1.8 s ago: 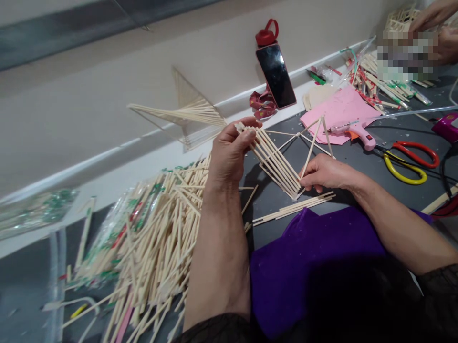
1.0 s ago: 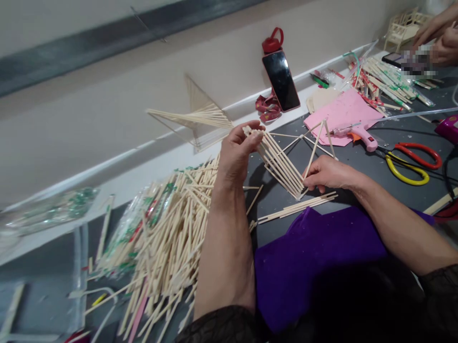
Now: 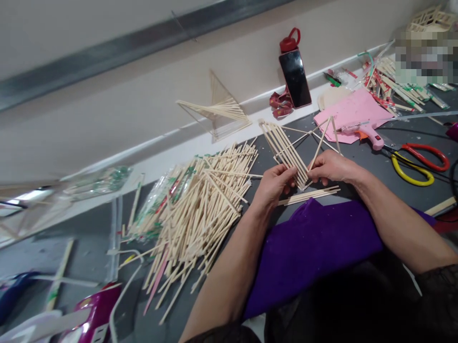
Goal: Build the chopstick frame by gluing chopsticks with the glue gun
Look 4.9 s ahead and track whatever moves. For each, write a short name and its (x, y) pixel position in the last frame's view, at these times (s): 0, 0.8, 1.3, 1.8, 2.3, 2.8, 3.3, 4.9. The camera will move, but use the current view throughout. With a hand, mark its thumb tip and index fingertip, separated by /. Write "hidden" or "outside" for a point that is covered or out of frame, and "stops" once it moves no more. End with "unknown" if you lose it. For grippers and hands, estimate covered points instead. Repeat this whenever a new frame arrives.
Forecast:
pink glue gun: (366, 132) (366, 132) (366, 132) (366, 132) (366, 132) (366, 132) (366, 132) (426, 103)
left hand: (302, 168)/(296, 175) (300, 171)/(297, 174) (291, 173)/(290, 174) (295, 171)/(296, 173) (282, 168)/(277, 170) (310, 169)/(307, 168) stops
right hand: (309, 176)/(311, 181) (311, 176)/(311, 181) (309, 176)/(309, 180) (309, 176)/(310, 180) (310, 176)/(312, 181) (311, 175)/(310, 180) (311, 176)/(312, 181) (398, 119)/(402, 105)

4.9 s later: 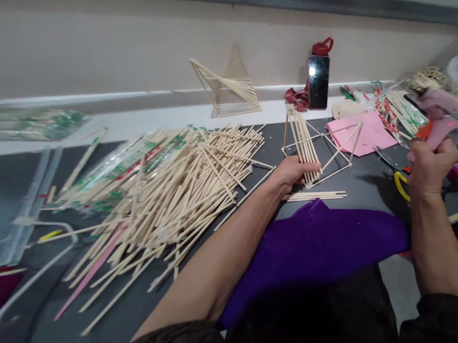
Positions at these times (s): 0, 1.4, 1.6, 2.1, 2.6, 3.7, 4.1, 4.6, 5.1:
pink glue gun: (435, 135) (365, 178) (364, 178) (363, 179) (363, 178) (351, 189) (346, 194) stops
right hand: (412, 142)/(414, 132) (363, 184)/(358, 187) (362, 185)/(357, 188) (359, 184)/(356, 189) (362, 183)/(357, 190) (353, 202)/(348, 185) (348, 205)/(344, 187) stops

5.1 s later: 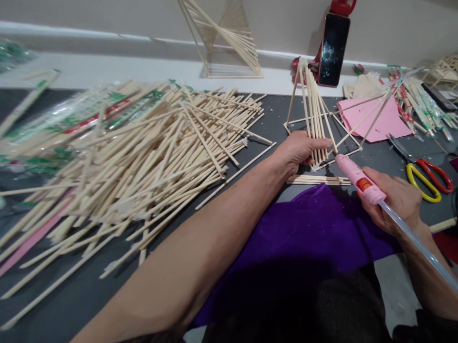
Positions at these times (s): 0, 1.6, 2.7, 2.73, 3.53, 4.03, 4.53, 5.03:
pink glue gun: (360, 179) (361, 179) (410, 165) (419, 161) (401, 117) (381, 124) (377, 129) (376, 129)
right hand: (359, 193)/(357, 173) (361, 193)/(359, 170) (409, 172)/(400, 176) (409, 172)/(400, 176) (399, 122)/(395, 117) (377, 120)/(374, 129) (382, 143)/(377, 142) (380, 144)/(377, 145)

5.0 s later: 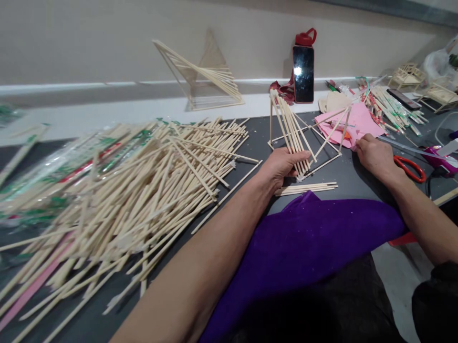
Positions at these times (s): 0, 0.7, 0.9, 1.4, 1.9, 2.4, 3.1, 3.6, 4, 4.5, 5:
right hand: (356, 147)/(356, 148) (314, 166)/(313, 168) (311, 167)/(312, 169) (311, 165)/(313, 169) (311, 165)/(313, 168) (310, 166)/(313, 169) (308, 166)/(313, 170) (312, 163)/(314, 171) (310, 167)/(314, 170) (313, 166)/(313, 166) (333, 148)/(334, 154)

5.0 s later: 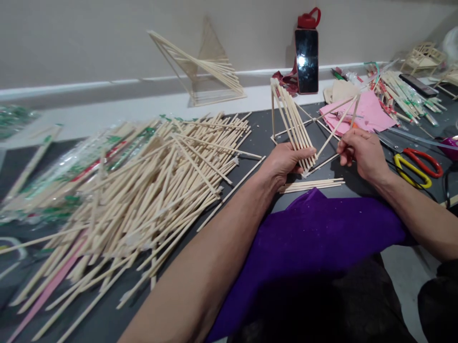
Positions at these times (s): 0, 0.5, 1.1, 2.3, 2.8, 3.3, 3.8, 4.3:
chopstick frame: (308, 131) (307, 131) (311, 132) (315, 133) (313, 134) (320, 134) (313, 133) (313, 132)
left hand: (318, 151)/(314, 153) (315, 148)/(311, 151) (278, 110)/(272, 113) (290, 88)/(291, 97) (283, 89)/(287, 99) (278, 89)/(266, 86) (306, 148)/(301, 155) (309, 160)/(305, 155)
right hand: (340, 141)/(341, 148) (326, 157)/(326, 162) (329, 163)/(329, 172) (330, 161)/(327, 171) (331, 160)/(327, 169) (343, 143)/(346, 156) (341, 145)/(343, 157) (339, 149)/(340, 160)

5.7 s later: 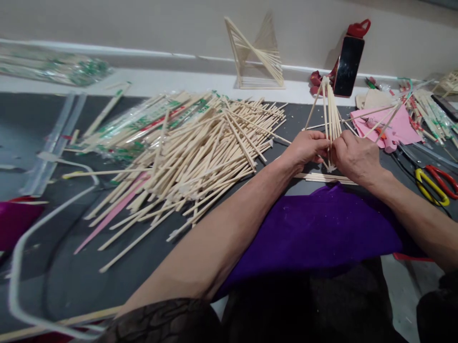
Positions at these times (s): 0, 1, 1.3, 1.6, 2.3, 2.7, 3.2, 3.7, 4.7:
chopstick frame: (340, 129) (336, 128) (333, 130) (333, 131) (332, 130) (328, 130) (327, 130) (327, 130) (332, 131)
left hand: (331, 145)/(334, 146) (324, 140)/(323, 138) (315, 135)/(314, 135) (316, 133)/(312, 134) (320, 128)/(319, 130) (319, 126)/(316, 130) (318, 126)/(316, 130) (318, 126)/(315, 131) (320, 135)/(319, 133)
right hand: (335, 144)/(336, 148) (368, 148)/(364, 141) (362, 149)/(356, 148) (359, 155)/(354, 156) (383, 127)/(378, 136) (341, 96)/(340, 103) (326, 93)/(327, 103) (326, 94)/(328, 103) (338, 84)/(336, 95)

